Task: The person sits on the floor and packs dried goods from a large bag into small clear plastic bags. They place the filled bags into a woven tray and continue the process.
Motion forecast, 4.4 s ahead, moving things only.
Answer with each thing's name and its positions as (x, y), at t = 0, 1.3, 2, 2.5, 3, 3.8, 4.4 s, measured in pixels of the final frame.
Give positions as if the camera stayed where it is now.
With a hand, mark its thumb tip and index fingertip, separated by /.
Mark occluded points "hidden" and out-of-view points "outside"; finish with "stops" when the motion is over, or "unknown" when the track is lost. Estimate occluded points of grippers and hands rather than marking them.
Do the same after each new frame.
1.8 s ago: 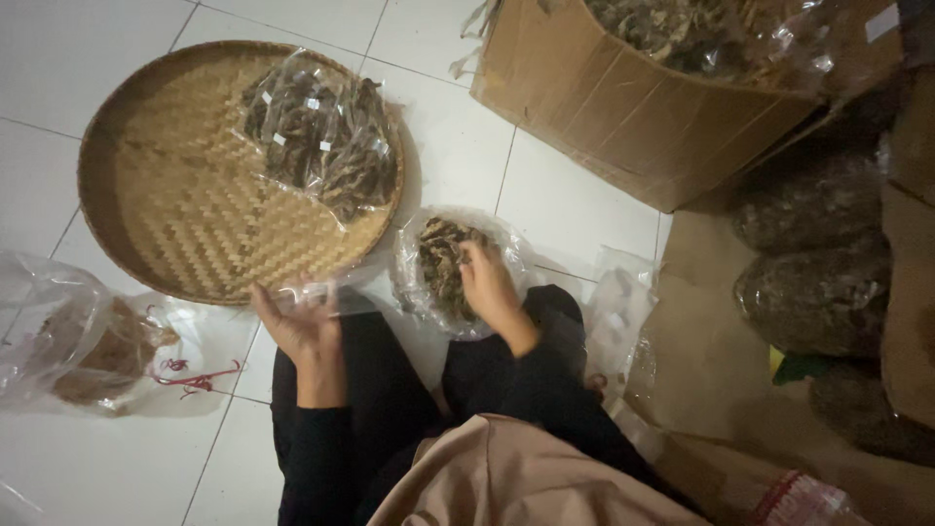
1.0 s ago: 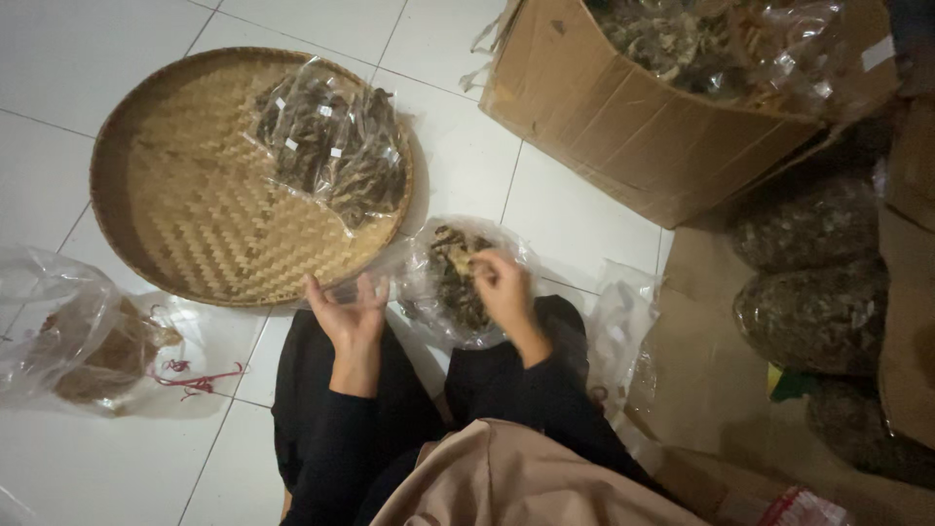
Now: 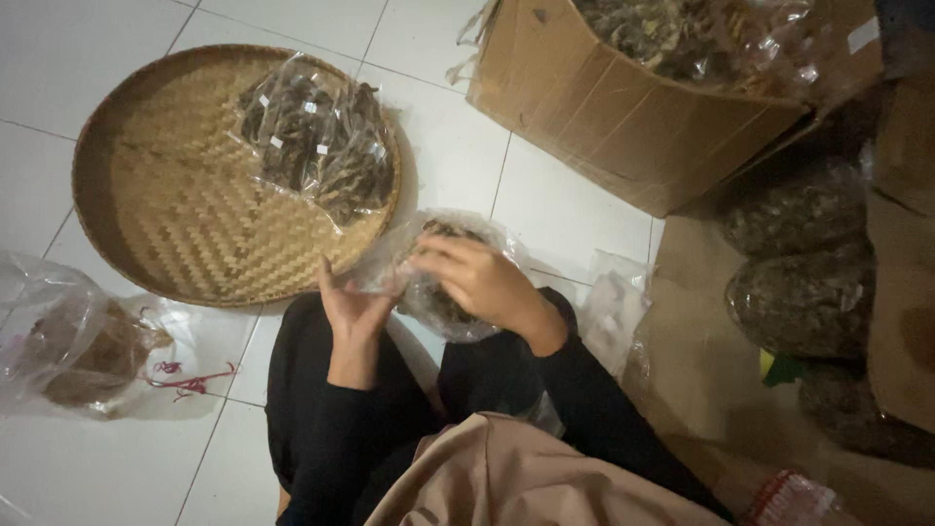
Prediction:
small clear plastic bag: (377, 273) (387, 265) (398, 253) (412, 246) (430, 240) (389, 232) (353, 243)
clump of dried brown pieces: hidden (523, 222) (453, 232) (458, 240) hidden hidden hidden
left hand: (323, 262)/(362, 266) (322, 261)/(362, 240) (337, 257)/(373, 232) (330, 249)/(374, 221) (357, 223)/(387, 213) (342, 232)/(380, 209) (311, 243)/(341, 231)
right hand: (445, 267)/(417, 256) (516, 242)/(527, 203) (460, 253)/(469, 214) (467, 262)/(473, 221) (473, 262)/(472, 240) (432, 280)/(432, 244) (474, 316)/(465, 307)

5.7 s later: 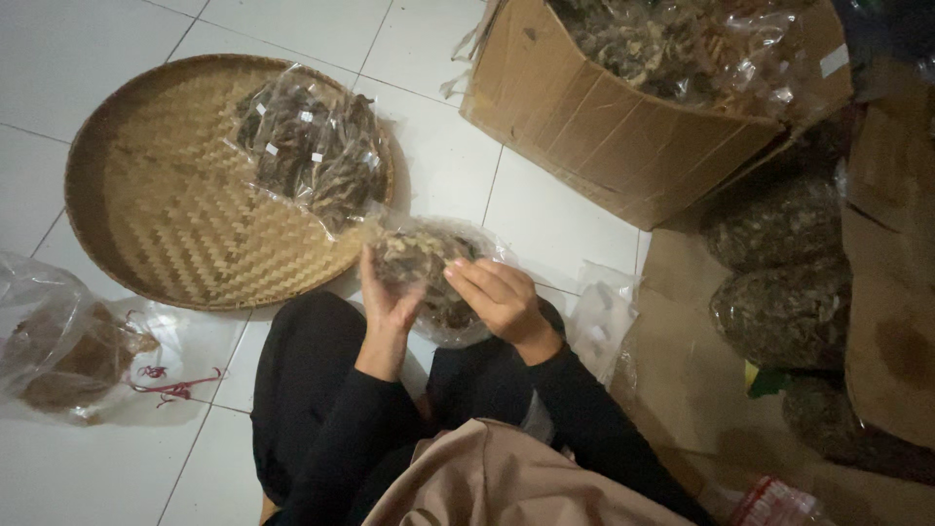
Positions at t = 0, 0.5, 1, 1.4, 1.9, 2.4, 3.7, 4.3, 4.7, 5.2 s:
small clear plastic bag: (402, 254) (370, 250) (358, 254) (363, 253) (368, 253) (396, 247) (299, 176) stops
small clear plastic bag: hidden hidden hidden hidden hidden hidden (546, 380) (545, 366) (548, 357) (582, 331)
left hand: (368, 245)/(395, 239) (343, 241)/(361, 238) (315, 255)/(338, 239) (329, 251)/(348, 234) (323, 253)/(344, 236) (374, 246)/(397, 234) (451, 303)/(448, 292) (528, 341)/(522, 312) (525, 344)/(531, 323) (531, 386)/(537, 362)
right hand: (461, 282)/(451, 267) (458, 267)/(434, 250) (446, 289)/(438, 283) (441, 293)/(431, 291) (488, 263)/(484, 253) (439, 264)/(419, 257) (577, 307)/(574, 300) (598, 323)/(595, 316) (584, 319)/(582, 312) (655, 303)/(648, 292)

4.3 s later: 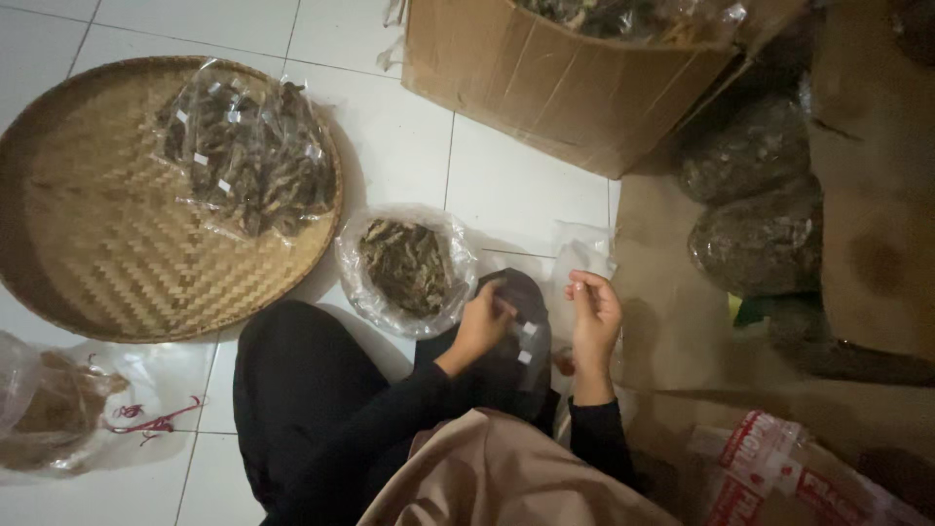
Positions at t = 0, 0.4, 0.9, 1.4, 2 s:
small clear plastic bag: (532, 333) (530, 327) (559, 296) (351, 207) (413, 213)
left hand: (512, 310)/(502, 282) (506, 317)/(509, 295) (518, 358)/(520, 333) (404, 236)/(397, 242) (464, 266)/(419, 208)
right hand: (577, 284)/(573, 276) (562, 281)/(560, 274) (630, 254)/(622, 244) (487, 298)/(478, 288) (485, 266)/(477, 229)

